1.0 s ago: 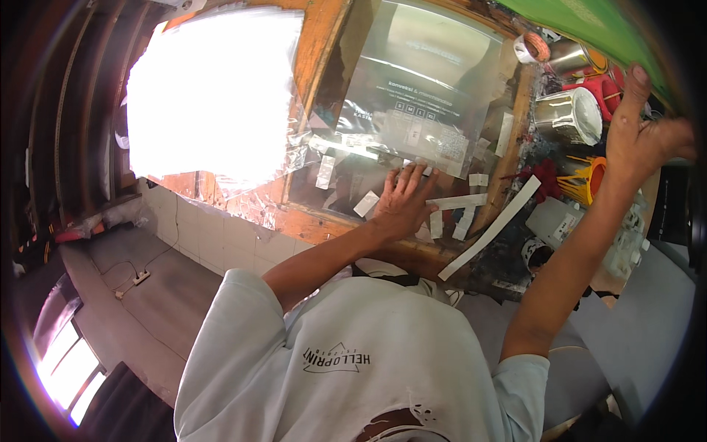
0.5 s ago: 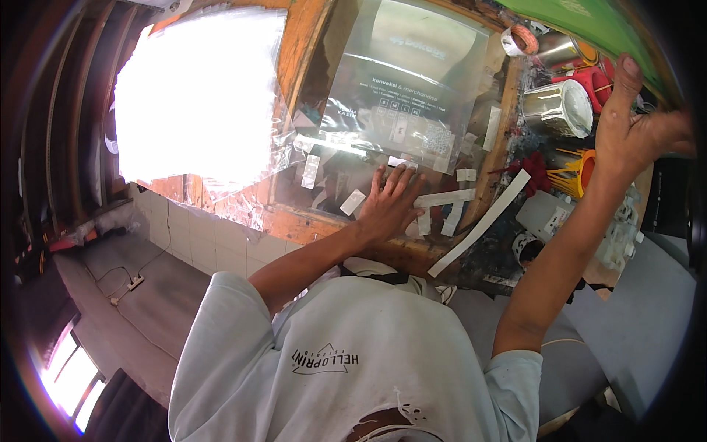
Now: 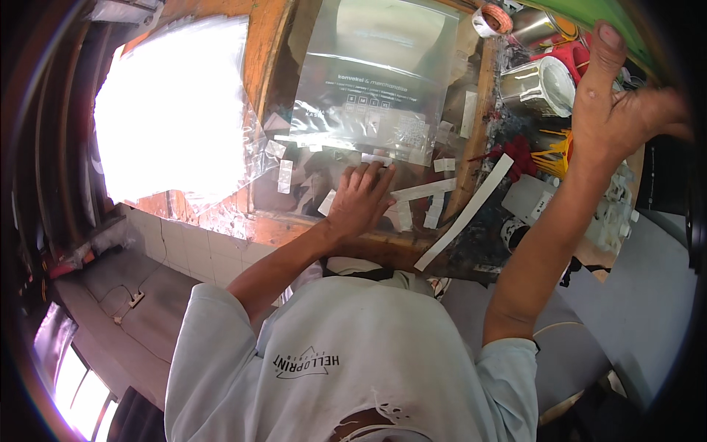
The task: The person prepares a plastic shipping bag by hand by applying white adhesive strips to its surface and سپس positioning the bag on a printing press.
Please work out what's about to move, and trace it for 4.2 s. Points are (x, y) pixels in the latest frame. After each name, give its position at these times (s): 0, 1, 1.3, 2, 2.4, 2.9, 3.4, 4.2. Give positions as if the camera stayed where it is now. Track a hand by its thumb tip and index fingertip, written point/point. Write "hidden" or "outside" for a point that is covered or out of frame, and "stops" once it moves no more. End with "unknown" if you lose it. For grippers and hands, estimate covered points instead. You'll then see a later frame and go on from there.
wooden screen printing frame with green mesh: (613, 20) hidden hidden hidden hidden outside outside outside
left hand: (392, 203)/(390, 167) (391, 154)/(362, 116) (393, 157)/(365, 117) (395, 151)/(360, 111) (395, 148)/(358, 109) (396, 149)/(376, 115) stops

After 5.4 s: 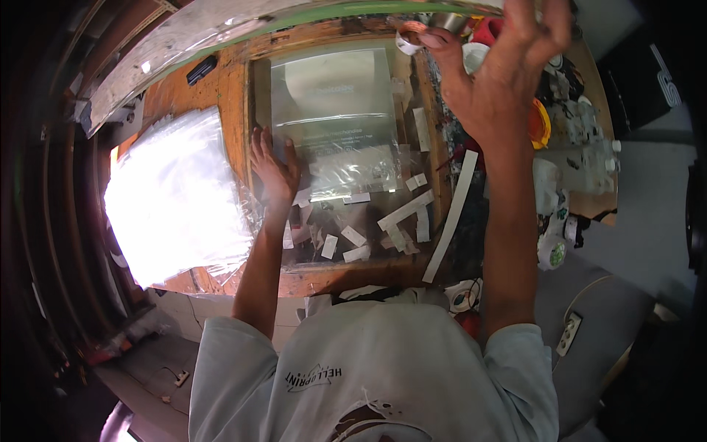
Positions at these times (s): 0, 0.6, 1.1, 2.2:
clear printed plastic bag: (334, 124) (334, 124) (336, 123) (285, 115)
wooden screen printing frame with green mesh: (298, 13) (318, 6) (277, 8) (284, 2)
left hand: (288, 143)/(266, 126) (298, 126)/(290, 111) (288, 121)/(273, 104) (211, 102)/(213, 97)
right hand: (431, 31)/outside (417, 17)/outside (430, 30)/outside (458, 23)/outside

